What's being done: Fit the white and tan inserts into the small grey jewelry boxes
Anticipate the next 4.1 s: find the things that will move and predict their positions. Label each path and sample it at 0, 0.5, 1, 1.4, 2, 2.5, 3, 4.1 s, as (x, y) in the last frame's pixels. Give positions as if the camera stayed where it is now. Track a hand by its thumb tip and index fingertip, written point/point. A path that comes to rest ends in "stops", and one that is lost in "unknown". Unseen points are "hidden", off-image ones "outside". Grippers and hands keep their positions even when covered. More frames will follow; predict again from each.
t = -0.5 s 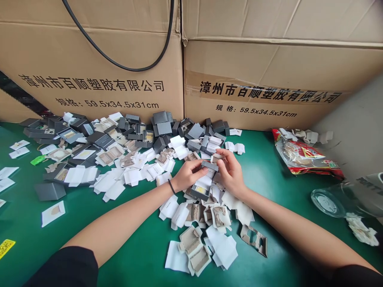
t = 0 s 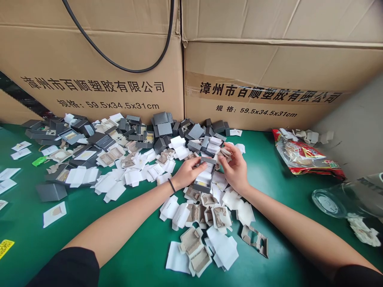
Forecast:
small grey jewelry box: (205, 174) (203, 169) (202, 166) (203, 170) stops
white and tan folded insert: (223, 154) (218, 159) (214, 159) (212, 161) (214, 161) (211, 161) stops
left hand: (208, 164)/(211, 162) (203, 159)/(205, 158) (203, 160)/(206, 152) (203, 162)/(209, 154) (205, 162)/(210, 154) (200, 158)/(205, 152) (203, 161)/(208, 153) (203, 160)/(207, 155)
right hand: (221, 156)/(223, 144) (216, 160)/(218, 147) (217, 159)/(210, 157) (210, 166)/(211, 151) (211, 165)/(211, 151) (209, 167)/(208, 151) stops

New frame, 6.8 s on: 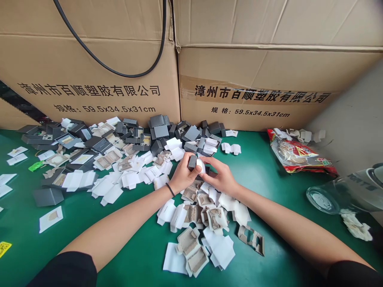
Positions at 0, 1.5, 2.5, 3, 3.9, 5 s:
small grey jewelry box: (193, 164) (191, 162) (186, 160) (189, 162) (194, 164) (194, 164)
left hand: (202, 166)/(196, 160) (198, 160)/(193, 158) (191, 155)/(189, 159) (195, 160)/(192, 159) (200, 167)/(197, 160) (201, 167)/(197, 161)
right hand: (203, 174)/(198, 160) (199, 176)/(199, 176) (198, 179)/(194, 174) (201, 175)/(198, 168) (200, 176)/(195, 172) (198, 179)/(194, 175)

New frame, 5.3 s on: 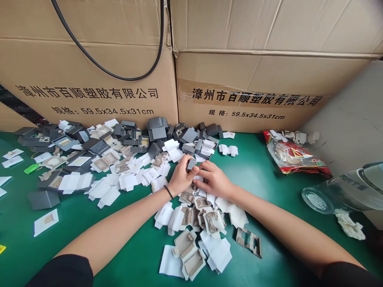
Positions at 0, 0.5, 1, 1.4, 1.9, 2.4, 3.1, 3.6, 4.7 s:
small grey jewelry box: (191, 166) (190, 165) (190, 165) (194, 173) (199, 166) (200, 163) (208, 165) stops
left hand: (198, 167)/(194, 163) (196, 166)/(194, 163) (197, 166)/(194, 163) (201, 186)/(202, 164) (205, 173)/(199, 154) (199, 167)/(199, 165) (203, 170)/(202, 168) (202, 173)/(200, 171) (202, 174)/(199, 161)
right hand: (195, 180)/(194, 178) (196, 182)/(193, 180) (194, 184)/(191, 182) (200, 169)/(197, 167) (203, 166)/(198, 164) (205, 163)/(202, 162) (206, 165)/(204, 162) (209, 166)/(205, 165) (207, 166)/(205, 157)

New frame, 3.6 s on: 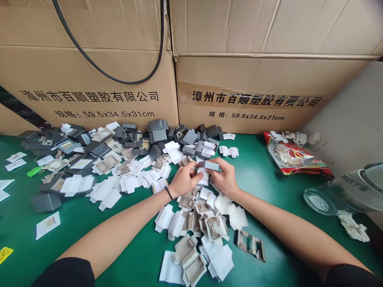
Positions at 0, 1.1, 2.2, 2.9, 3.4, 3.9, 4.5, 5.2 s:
small grey jewelry box: (208, 168) (206, 167) (199, 169) (208, 172) (206, 170) (205, 168) (232, 148) (214, 149)
left hand: (203, 174)/(200, 172) (202, 176)/(200, 163) (197, 171)/(203, 161) (207, 186)/(217, 176) (205, 186)/(214, 177) (204, 183)/(212, 175) (231, 154)/(238, 152) (209, 155)/(211, 146)
right hand: (209, 168)/(205, 166) (208, 168)/(205, 158) (204, 169)/(205, 159) (204, 174)/(205, 174) (204, 170)/(201, 170) (209, 158)/(198, 162) (238, 146)/(237, 153) (225, 153)/(223, 149)

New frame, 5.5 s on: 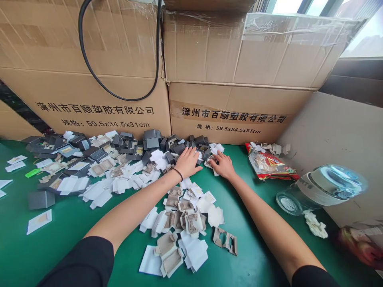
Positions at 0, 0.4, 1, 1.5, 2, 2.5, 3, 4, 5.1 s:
small grey jewelry box: hidden (203, 159) (203, 159) (203, 159) (198, 157) (198, 158) (177, 162) (179, 171) (180, 173)
left hand: (201, 167)/(198, 155) (196, 162)/(197, 157) (195, 164)/(195, 158) (198, 177)/(200, 171) (192, 155)/(191, 152) (199, 170)/(194, 163) (178, 163)/(176, 153) (179, 164)/(184, 168) (182, 166)/(185, 169)
right hand: (210, 161)/(211, 157) (214, 158)/(217, 169) (209, 161)/(207, 160) (210, 159)/(207, 162) (205, 161)/(204, 170) (200, 166)/(197, 160) (198, 171)/(198, 173) (206, 168)/(203, 168) (198, 177)/(195, 171)

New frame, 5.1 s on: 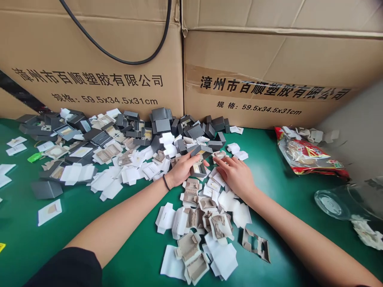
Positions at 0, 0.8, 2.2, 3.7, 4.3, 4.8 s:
small grey jewelry box: (199, 163) (200, 165) (197, 160) (193, 155) (204, 166) (208, 171)
white and tan folded insert: hidden hidden (230, 151) (230, 151) (229, 149) (217, 163)
left hand: (201, 156)/(204, 159) (203, 157)/(208, 155) (199, 152)/(207, 155) (192, 149)/(204, 152) (203, 156)/(212, 162) (206, 160)/(213, 157)
right hand: (219, 167)/(214, 160) (216, 170)/(213, 160) (238, 151)/(233, 147) (225, 162)/(224, 164) (234, 151)/(234, 150) (219, 172)/(212, 171)

